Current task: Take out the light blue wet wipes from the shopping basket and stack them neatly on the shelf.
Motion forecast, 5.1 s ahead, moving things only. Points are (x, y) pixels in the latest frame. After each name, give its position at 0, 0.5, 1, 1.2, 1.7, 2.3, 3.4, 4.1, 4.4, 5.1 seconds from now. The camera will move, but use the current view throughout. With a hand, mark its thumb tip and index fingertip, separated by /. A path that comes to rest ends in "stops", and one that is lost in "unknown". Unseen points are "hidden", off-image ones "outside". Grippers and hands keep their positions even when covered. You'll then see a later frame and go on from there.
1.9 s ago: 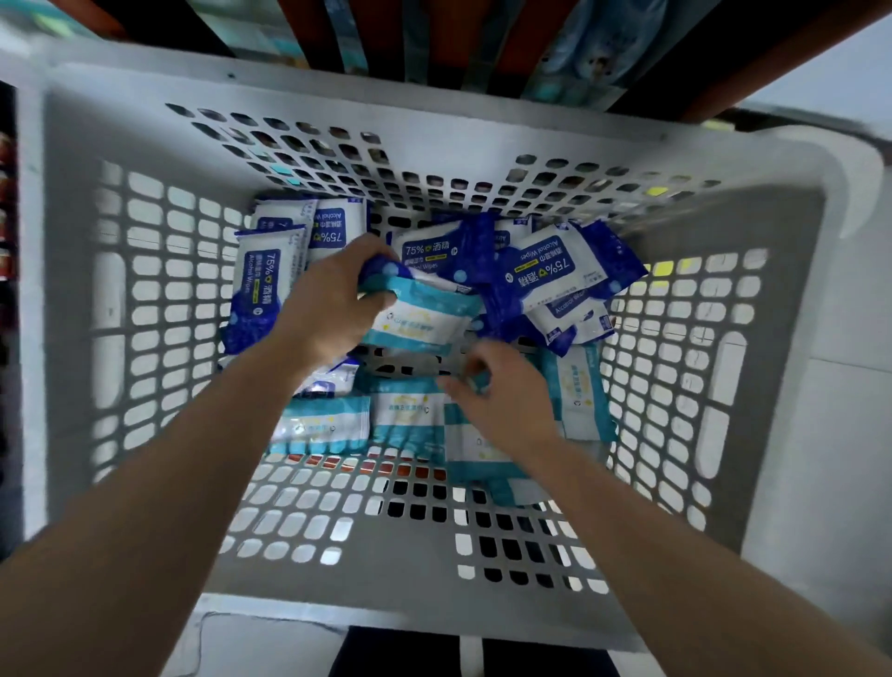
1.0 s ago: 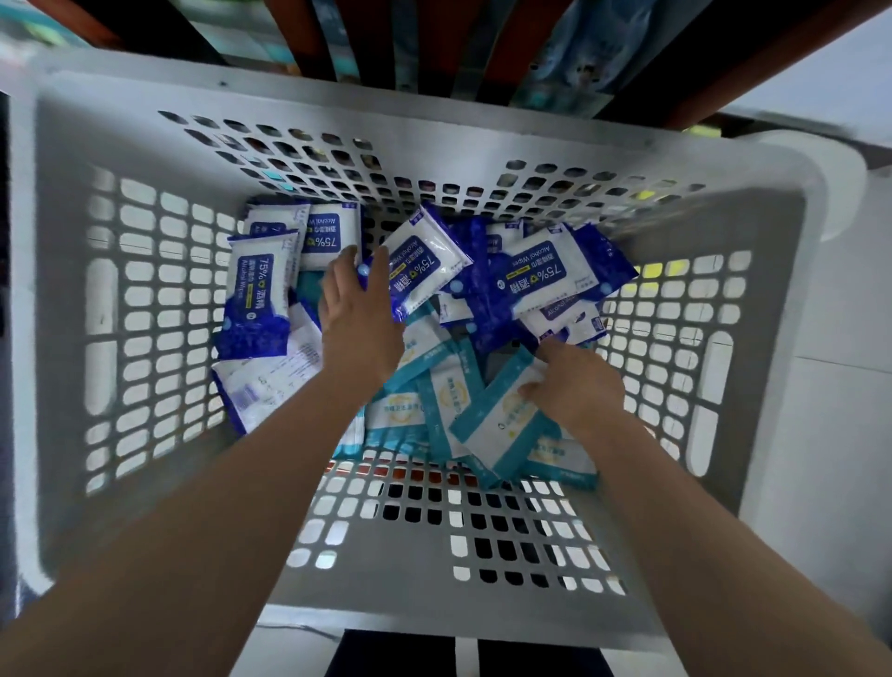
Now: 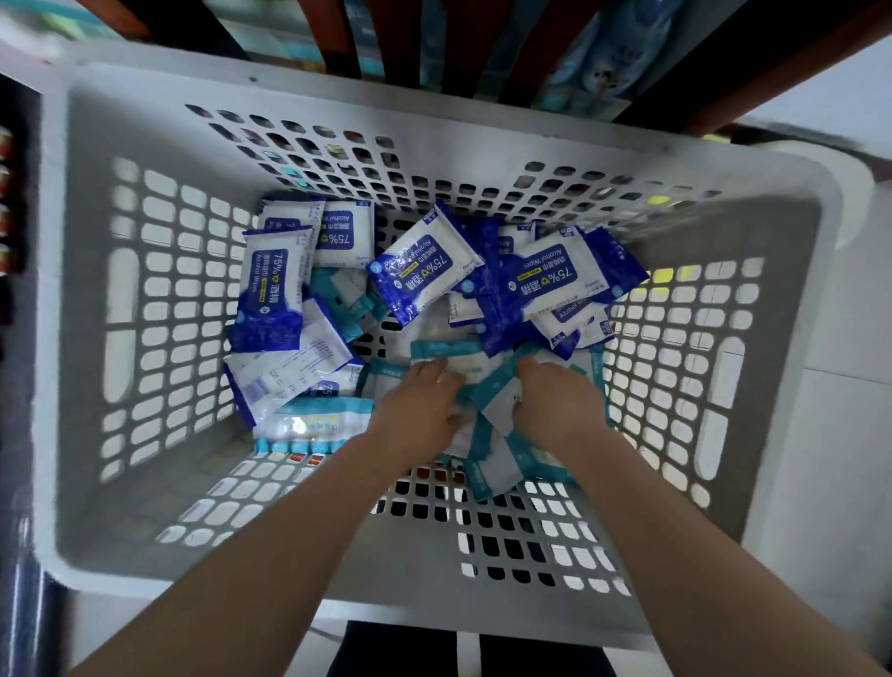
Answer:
light blue wet wipes pack: (457, 363) (431, 367) (431, 367) (431, 367) (431, 367) (431, 367) hidden hidden hidden hidden
light blue wet wipes pack: (505, 401) (478, 393) (478, 393) (478, 393) (478, 393) hidden hidden hidden hidden hidden
dark blue alcohol wipes pack: (425, 264) (425, 264) (425, 264) (405, 250) (438, 261) (441, 252) hidden hidden hidden hidden
dark blue alcohol wipes pack: (286, 366) (278, 353) (304, 292) (432, 245) (514, 272) (498, 253) stops
dark blue alcohol wipes pack: (272, 288) (278, 275) (291, 242) (278, 252) (278, 252) (284, 233) (313, 237) stops
dark blue alcohol wipes pack: (341, 232) (341, 232) (341, 232) (341, 232) (341, 232) (334, 229) (368, 246) stops
light blue wet wipes pack: (344, 300) (344, 300) (344, 300) (344, 300) (344, 300) (344, 300) (333, 307) (300, 304) (326, 292) (293, 293)
left hand: (463, 410)/(463, 369) (310, 328)/(263, 280) (271, 268)/(277, 239) (412, 283)/(422, 256) (407, 306)/(413, 291) (301, 272)/(273, 225) (342, 340)/(301, 261) (282, 292)/(271, 275) (299, 274)/(295, 270) (293, 293)/(293, 286)
right hand: (523, 397)/(522, 365) (317, 360)/(341, 329) (380, 295)/(391, 302) (498, 270)/(493, 249) (472, 320)/(476, 291) (337, 244)/(353, 233) (357, 313)/(352, 292) (332, 304)/(342, 310) (385, 333)/(382, 314) (367, 305)/(381, 295)

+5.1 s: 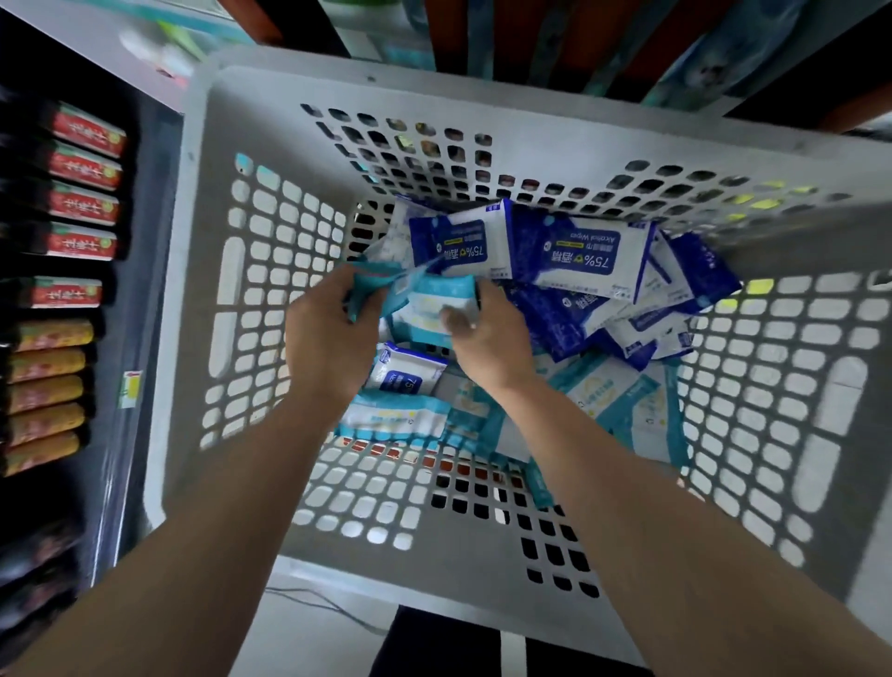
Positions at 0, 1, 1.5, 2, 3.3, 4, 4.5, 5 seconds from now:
dark blue alcohol wipes pack: (463, 244) (463, 244) (463, 244) (440, 248) (418, 235) stops
dark blue alcohol wipes pack: (406, 373) (406, 373) (406, 354) (517, 278) (506, 281) stops
light blue wet wipes pack: (374, 286) (370, 295) (374, 280) (355, 300) hidden hidden hidden hidden
left hand: (377, 285)/(377, 278) (357, 352)/(358, 286) (363, 292)/(353, 278) (435, 308)/(418, 255) (374, 344)/(364, 313) (355, 347)/(347, 325) (490, 458)/(534, 423) (476, 419)/(496, 398)
right hand: (443, 302)/(456, 292) (457, 393)/(460, 363) (424, 345)/(433, 341) (525, 319)/(521, 281) (412, 324)/(433, 298) (427, 325)/(457, 340) (624, 402)/(588, 368) (579, 418)/(592, 379)

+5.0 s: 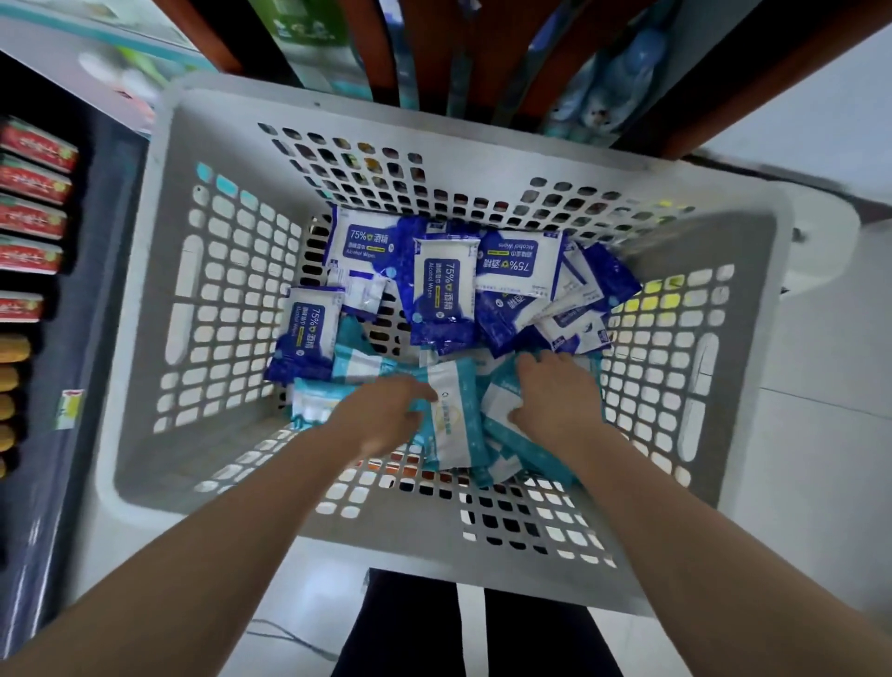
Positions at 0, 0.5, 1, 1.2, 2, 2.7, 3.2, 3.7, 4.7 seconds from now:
light blue wet wipes bunch: (321, 403) (321, 403) (321, 403) (321, 403) (321, 403) (335, 404) (344, 384) (395, 405) (331, 399)
dark blue alcohol wipes pack: (369, 244) (369, 244) (369, 244) (369, 244) (391, 251) (399, 250) stops
dark blue alcohol wipes pack: (443, 289) (443, 289) (443, 289) (443, 289) (398, 306) (400, 313) stops
dark blue alcohol wipes pack: (305, 335) (308, 316) (323, 321) (322, 323) (328, 237) (330, 256) stops
light blue wet wipes pack: hidden hidden hidden hidden hidden (509, 372) (426, 334) (469, 350) (511, 348)
left hand: (421, 407)/(439, 389) (317, 348)/(294, 313) (340, 359)/(295, 297) (322, 335)/(301, 311) (352, 299)/(351, 251) (314, 417)/(343, 392) (332, 392)/(337, 371) (377, 410)/(382, 384) (337, 373)/(327, 366)
right hand: (512, 404)/(523, 369) (347, 314)/(376, 288) (361, 299)/(361, 301) (357, 298)/(366, 305) (405, 278)/(401, 212) (365, 381)/(368, 365) (430, 333)/(429, 324) (494, 346)/(493, 339) (423, 391)/(425, 374)

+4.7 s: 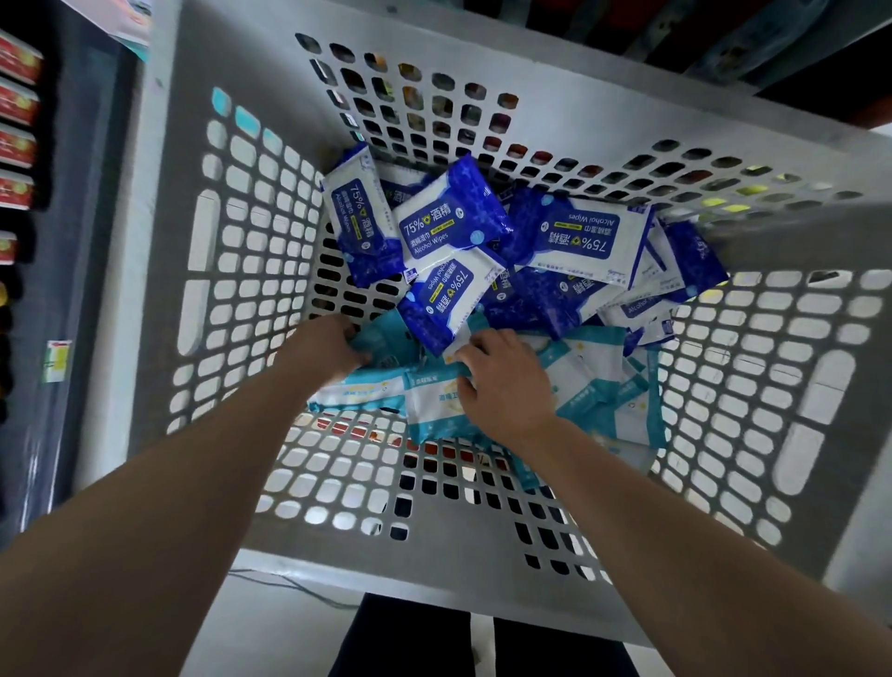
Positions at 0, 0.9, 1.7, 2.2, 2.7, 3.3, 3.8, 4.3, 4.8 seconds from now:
light blue wet wipes bunch: (365, 388) (478, 393) (433, 406) (408, 399) (379, 400) (372, 397) (371, 394) (373, 386) (382, 376)
light blue wet wipes packs: hidden hidden (539, 388) (546, 412) (490, 414) (491, 396) (499, 392) (471, 361) (463, 359)
left hand: (365, 351)/(353, 342) (427, 363)/(424, 317) (410, 404)/(398, 382) (378, 403)/(380, 370) (354, 402)/(362, 366) (350, 402)/(360, 368) (354, 398)/(363, 367) (357, 391)/(362, 356) (364, 382)/(366, 356)
right hand: (464, 379)/(467, 360) (491, 374)/(495, 351) (550, 401)/(523, 327) (520, 397)/(529, 376) (483, 405)/(472, 374) (466, 351)/(444, 340) (468, 358)/(470, 332) (485, 393)/(506, 393) (462, 398)/(477, 375)

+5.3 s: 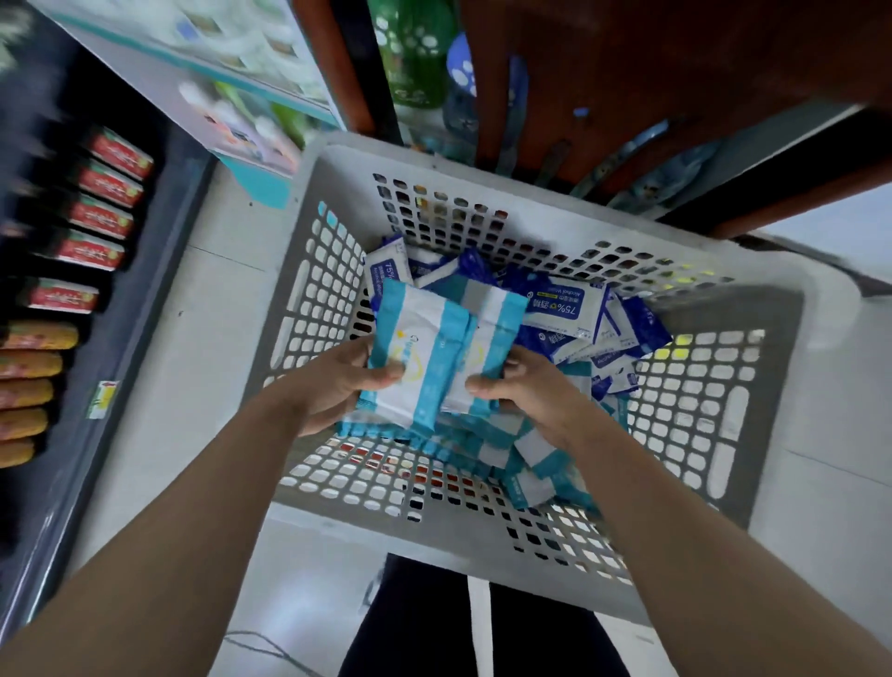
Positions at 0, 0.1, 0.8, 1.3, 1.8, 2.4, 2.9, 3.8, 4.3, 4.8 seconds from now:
light blue wet wipes bunch: (415, 355) (408, 361) outside hidden hidden hidden hidden hidden hidden hidden
light blue wet wipes packs: (484, 342) (472, 333) (152, 338) hidden hidden hidden hidden hidden hidden hidden
left hand: (405, 379)/(413, 351) (411, 384)/(409, 354) outside unknown
right hand: (467, 394)/(469, 361) (456, 387)/(461, 349) (182, 372)/(116, 327) unknown

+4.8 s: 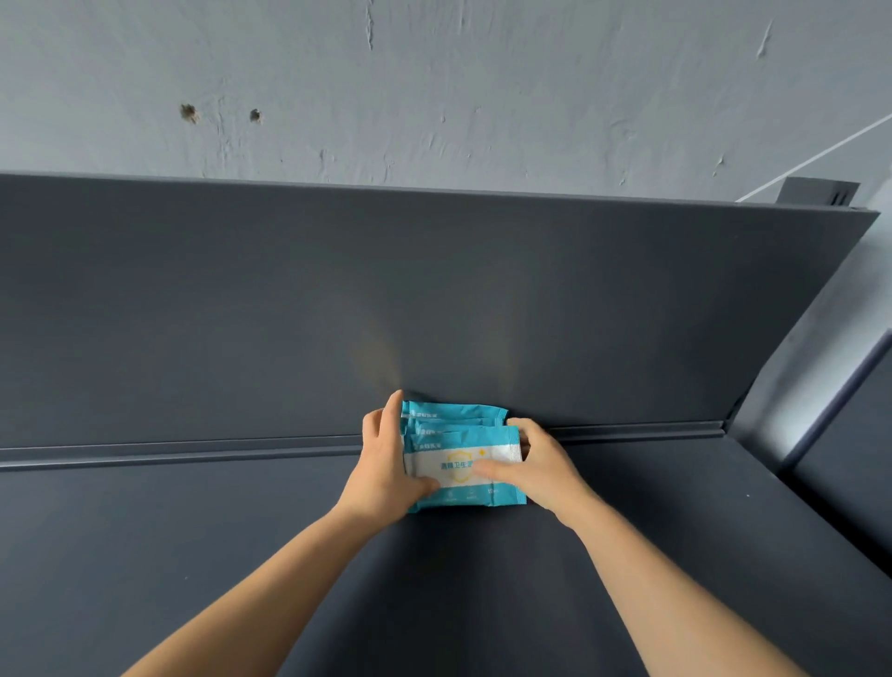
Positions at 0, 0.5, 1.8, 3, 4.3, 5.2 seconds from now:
light blue wet wipes packs: (464, 466) (452, 452) (448, 466) hidden hidden hidden
left hand: (435, 482)/(404, 391) (433, 465)/(397, 422) (473, 535)/(479, 468) unknown
right hand: (470, 465)/(492, 433) (469, 458)/(486, 417) (548, 559)/(570, 509) unknown

